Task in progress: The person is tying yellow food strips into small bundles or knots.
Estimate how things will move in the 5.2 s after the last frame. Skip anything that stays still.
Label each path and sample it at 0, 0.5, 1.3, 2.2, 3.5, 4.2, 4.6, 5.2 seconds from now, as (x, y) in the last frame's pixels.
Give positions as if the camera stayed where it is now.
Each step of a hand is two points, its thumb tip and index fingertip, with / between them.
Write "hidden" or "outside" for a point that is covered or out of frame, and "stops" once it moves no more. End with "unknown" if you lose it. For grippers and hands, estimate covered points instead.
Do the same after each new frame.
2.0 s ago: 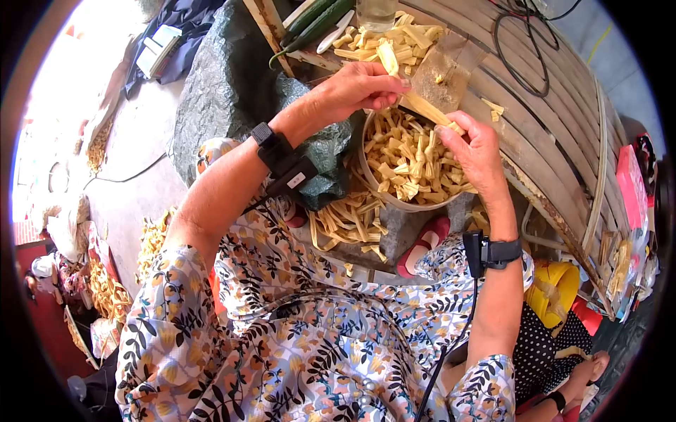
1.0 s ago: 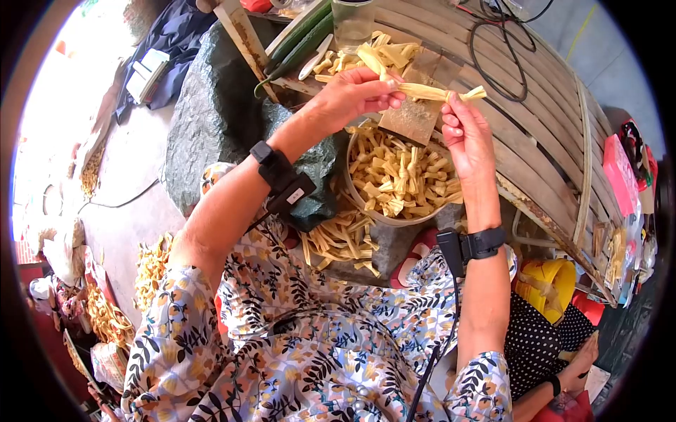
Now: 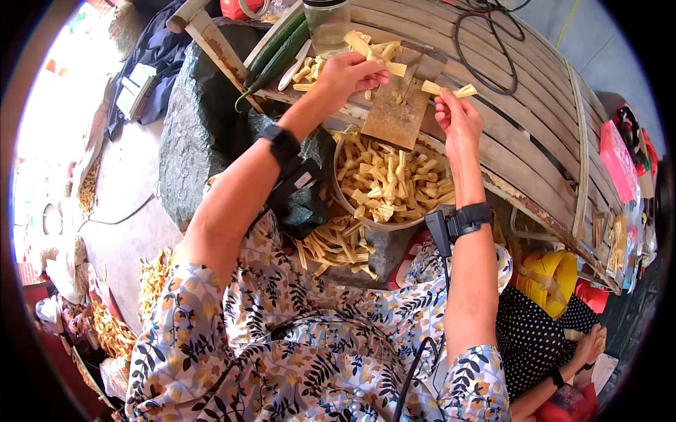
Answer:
yellow food strip: (374, 57) (385, 94) (428, 99) (433, 98) hidden hidden hidden hidden
knotted yellow food piece: (449, 92) (427, 121) (431, 134) (437, 115) hidden hidden hidden hidden
long yellow food strip: hidden hidden hidden hidden hidden (381, 182) (399, 159) (391, 171)
left hand: (377, 62)/(382, 68) (381, 82)/(393, 92) (402, 85)/(403, 85) (392, 75)/(392, 72) (336, 161)/(335, 163) (379, 195)/(392, 176) (393, 167)/(391, 160) (379, 164)/(382, 157)
right hand: (446, 91)/(442, 96) (427, 113)/(421, 111) (431, 98)/(428, 95) (429, 94)/(429, 97) (344, 213)/(340, 195) (388, 193)/(383, 191) (409, 168)/(412, 156) (405, 180)/(405, 177)

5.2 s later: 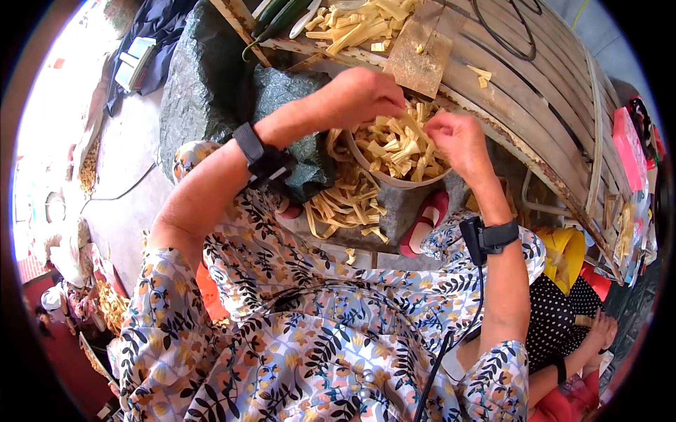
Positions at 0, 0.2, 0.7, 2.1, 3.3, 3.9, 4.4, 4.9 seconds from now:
long yellow food strip: (410, 120) (428, 125) (467, 88) (444, 83) (430, 87) (434, 81) (437, 92) (428, 82)
left hand: (397, 111)/(401, 102) (411, 104)/(411, 107) (450, 93)/(450, 119) (430, 84)/(433, 100) (431, 77)/(436, 79) (444, 90)/(442, 96) (440, 82)/(440, 101) (424, 93)/(423, 91)
right hand: (426, 131)/(425, 129) (409, 149)/(396, 142) (445, 100)/(442, 59) (478, 72)/(472, 62) (451, 72)/(445, 71) (458, 65)/(451, 69) (455, 66)/(447, 71) (436, 81)/(433, 80)

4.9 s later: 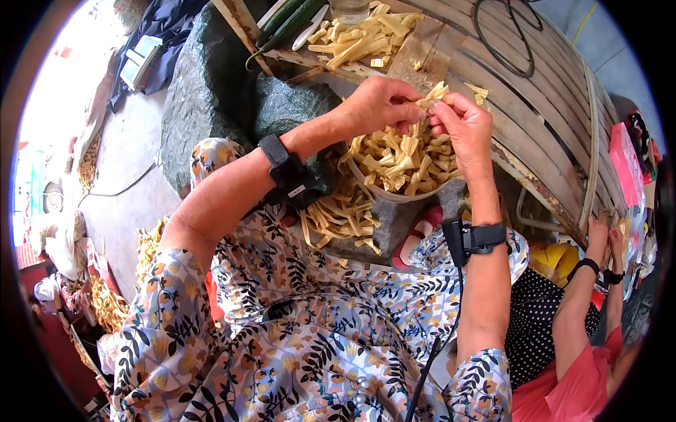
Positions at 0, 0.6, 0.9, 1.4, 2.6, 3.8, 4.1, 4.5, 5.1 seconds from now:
long yellow food strip: (426, 102) (421, 108) (417, 109) (418, 51) (425, 102) (550, 219) (418, 132) (396, 135) (399, 118)
left hand: (421, 113)/(421, 111) (410, 110)/(411, 110) (409, 111)/(411, 112) (402, 50)/(399, 55) (418, 106)/(415, 101) (591, 223)/(545, 207) (406, 128)/(419, 141) (402, 140)/(410, 145) (414, 122)/(404, 114)
right hand: (434, 102)/(431, 101) (440, 100)/(435, 100) (427, 111)/(424, 102) (456, 58)/(454, 56) (444, 117)/(447, 99) (556, 291)/(482, 223) (403, 144)/(396, 125) (383, 142)/(388, 121) (407, 123)/(407, 119)

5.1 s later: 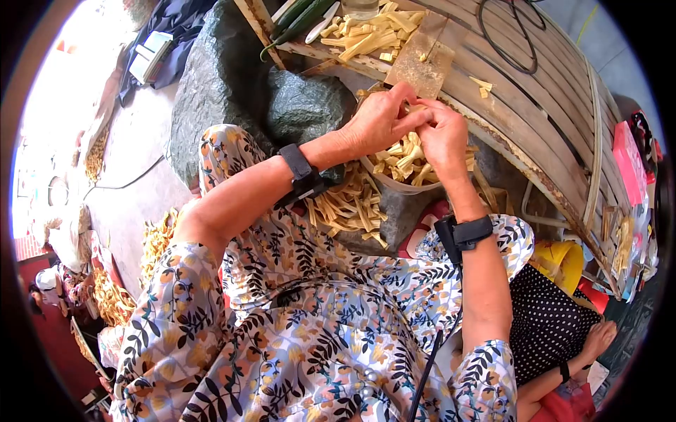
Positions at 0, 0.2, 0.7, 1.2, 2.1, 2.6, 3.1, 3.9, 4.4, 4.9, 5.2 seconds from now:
long yellow food strip: (408, 109) (418, 110) (421, 112) (423, 114) (421, 109) (442, 103) (423, 85) (365, 81) (421, 81) (411, 92) (432, 90)
left hand: (421, 112)/(412, 105) (413, 99)/(415, 109) (413, 114)/(416, 131) (407, 113)/(403, 129) (410, 111)/(405, 126) (438, 108)/(433, 122) (410, 89)/(408, 95) (415, 37)/(410, 44) (424, 90)/(428, 91) (417, 94)/(421, 96) (416, 87)/(418, 87)
right hand: (414, 114)/(415, 110) (436, 103)/(435, 94) (428, 108)/(423, 108) (441, 102)/(433, 111) (439, 99)/(432, 102) (461, 88)/(451, 87) (448, 79)/(445, 80) (451, 48)/(450, 51) (444, 91)/(444, 79) (454, 87)/(452, 79) (472, 71)/(469, 63)

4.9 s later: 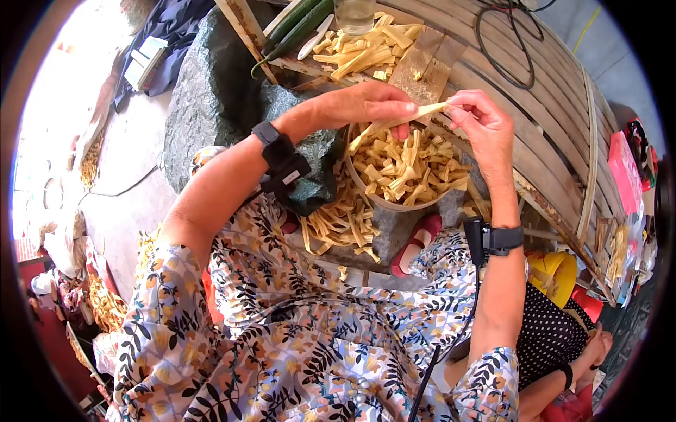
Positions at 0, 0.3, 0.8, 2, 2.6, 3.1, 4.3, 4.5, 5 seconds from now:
long yellow food strip: (407, 116) (428, 113) (426, 154) (399, 145) (410, 118) (430, 114) (408, 64) (409, 45) (410, 44)
left hand: (413, 120)/(417, 120) (411, 110)/(413, 109) (401, 156)/(399, 154) (413, 151)/(414, 169) (409, 135)/(394, 122) (406, 124)/(406, 130) (395, 66)/(396, 76) (398, 46)/(400, 53) (399, 44)/(400, 50)
right hand: (451, 111)/(449, 103) (470, 95)/(467, 86) (448, 144)/(446, 147) (374, 155)/(380, 129) (415, 132)/(418, 138) (459, 101)/(452, 89) (461, 72)/(454, 74) (457, 57)/(452, 60) (454, 55)/(449, 60)

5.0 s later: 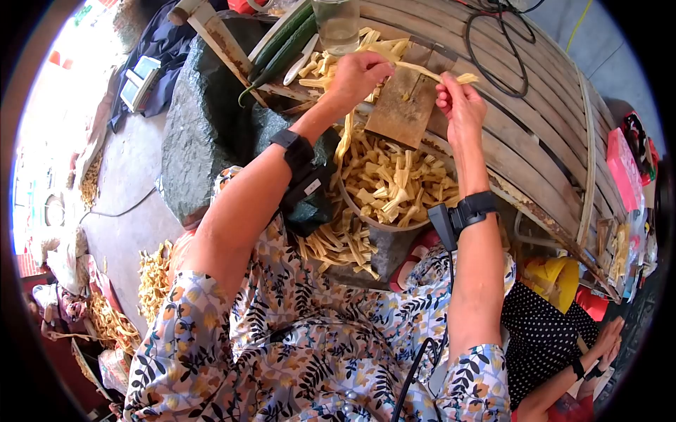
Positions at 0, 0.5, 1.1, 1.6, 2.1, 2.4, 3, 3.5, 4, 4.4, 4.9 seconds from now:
long yellow food strip: (401, 65) (396, 112) (410, 157) (418, 164) (409, 199) (417, 175) (433, 143) (400, 159) (422, 155) (419, 153) (414, 163)
left hand: (390, 66)/(391, 72) (394, 117)/(398, 116) (405, 154)/(412, 168) (408, 166)/(411, 155) (392, 175)/(388, 178) (411, 176)/(415, 189) (422, 132)/(427, 134) (408, 154)/(403, 147) (407, 159)/(415, 172) (416, 161)/(420, 172) (414, 156)/(416, 170)
right hand: (445, 74)/(441, 80) (445, 135)/(446, 132) (449, 149)/(441, 134) (426, 158)/(423, 165) (399, 217)/(380, 207) (403, 180)/(394, 163) (425, 146)/(430, 129) (403, 159)/(401, 154) (446, 138)/(436, 137) (437, 137)/(431, 137) (428, 144)/(431, 154)

